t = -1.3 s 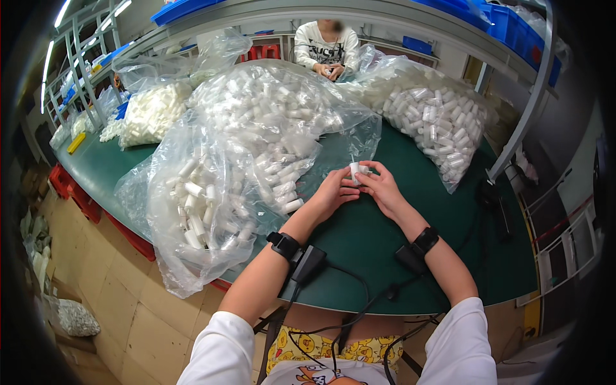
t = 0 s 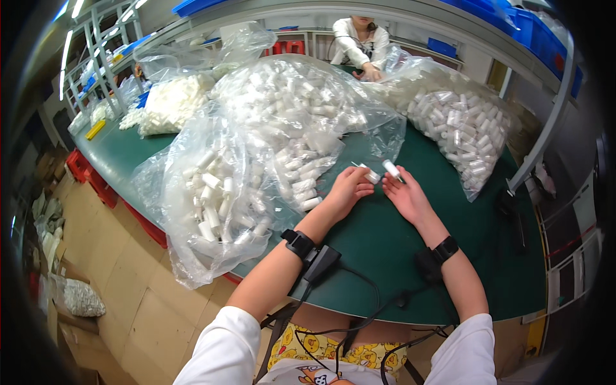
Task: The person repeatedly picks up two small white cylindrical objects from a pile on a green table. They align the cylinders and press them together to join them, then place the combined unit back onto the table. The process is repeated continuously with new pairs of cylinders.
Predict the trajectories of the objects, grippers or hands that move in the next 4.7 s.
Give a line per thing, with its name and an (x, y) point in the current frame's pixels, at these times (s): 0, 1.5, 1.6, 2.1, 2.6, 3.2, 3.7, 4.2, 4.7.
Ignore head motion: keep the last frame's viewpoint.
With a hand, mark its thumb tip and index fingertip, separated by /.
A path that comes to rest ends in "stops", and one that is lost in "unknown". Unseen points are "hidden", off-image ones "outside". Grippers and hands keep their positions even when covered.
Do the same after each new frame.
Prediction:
white cylinder with metal pin: (372, 176) (366, 178) (364, 176) (361, 184) stops
white cylinder with metal pin: (392, 169) (396, 184) (396, 187) (396, 185) (393, 183) (395, 184) (395, 188) (400, 188) (398, 183)
left hand: (366, 167)/(367, 171) (366, 171)/(371, 165) (362, 167)/(372, 167) (368, 171)/(369, 183) (359, 163)/(367, 173) (359, 163)/(365, 171) (359, 165)/(359, 175) (362, 167)/(354, 176) (358, 159)/(362, 171)
right hand: (403, 169)/(394, 168) (394, 179)/(385, 180) (397, 175)/(386, 180) (400, 173)/(392, 184) (400, 171)/(386, 178) (401, 171)/(390, 181) (395, 174)/(391, 187) (397, 173)/(401, 188) (402, 169)/(397, 178)

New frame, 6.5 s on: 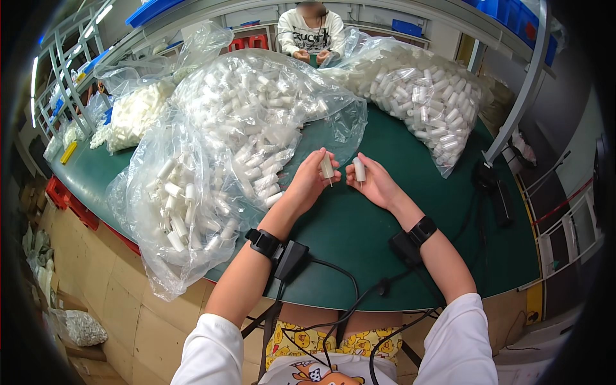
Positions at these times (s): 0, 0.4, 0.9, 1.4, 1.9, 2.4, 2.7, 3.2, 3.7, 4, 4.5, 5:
white cylinder with metal pin: (326, 167) (325, 169) (323, 169) (324, 171) (328, 174) (339, 175) (328, 152) (182, 227) (174, 224) stops
white cylinder with metal pin: (359, 169) (361, 169) (366, 172) (365, 172) (365, 171) (356, 167) (338, 159) (255, 204) (179, 247) stops
left hand: (323, 148)/(333, 158) (323, 150)/(338, 161) (325, 151)/(339, 164) (328, 154)/(338, 168) (319, 144)/(345, 166) (321, 144)/(336, 152) (329, 154)/(343, 159) (339, 157)/(345, 164) (340, 166)/(343, 170) (324, 165)/(325, 169) (328, 164)/(331, 168) (329, 158)/(328, 162)
right hand: (365, 152)/(354, 164) (366, 156)/(347, 162) (359, 162)/(348, 165) (359, 160)/(351, 167) (361, 156)/(351, 167) (348, 163)/(345, 165) (342, 137)/(336, 144) (182, 194)/(190, 196) (321, 149)/(322, 150) (291, 171)/(283, 153) (301, 162)/(301, 154) (343, 165)/(337, 166)

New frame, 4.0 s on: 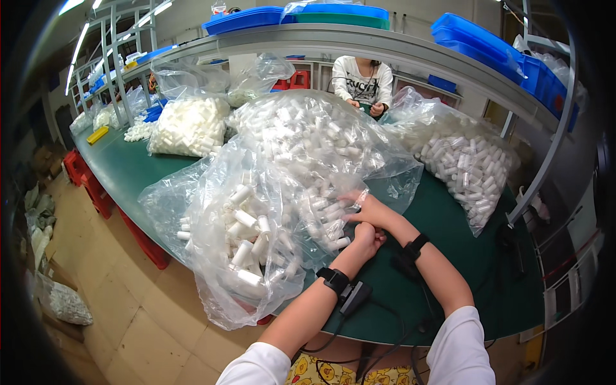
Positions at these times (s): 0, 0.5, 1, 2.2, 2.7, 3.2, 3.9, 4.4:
white cylinder with metal pin: hidden hidden (391, 212) (383, 215) (382, 221) (383, 224) (384, 217) (384, 216)
white cylinder with metal pin: hidden hidden (401, 234) (407, 221) (406, 225) stops
left hand: (375, 216)/(377, 220) (380, 216)/(383, 220) (385, 212)/(382, 214) (383, 210)/(385, 209) (381, 209)/(391, 217) (389, 212)/(391, 223) (383, 206)/(391, 212) (386, 203)/(392, 209)
right hand: (347, 218)/(342, 200) (359, 211)/(359, 204) (397, 219)/(390, 219) (412, 217)/(401, 217) (412, 220)/(404, 222) (413, 220)/(409, 228) (416, 218)/(403, 227) (407, 223)/(402, 226)

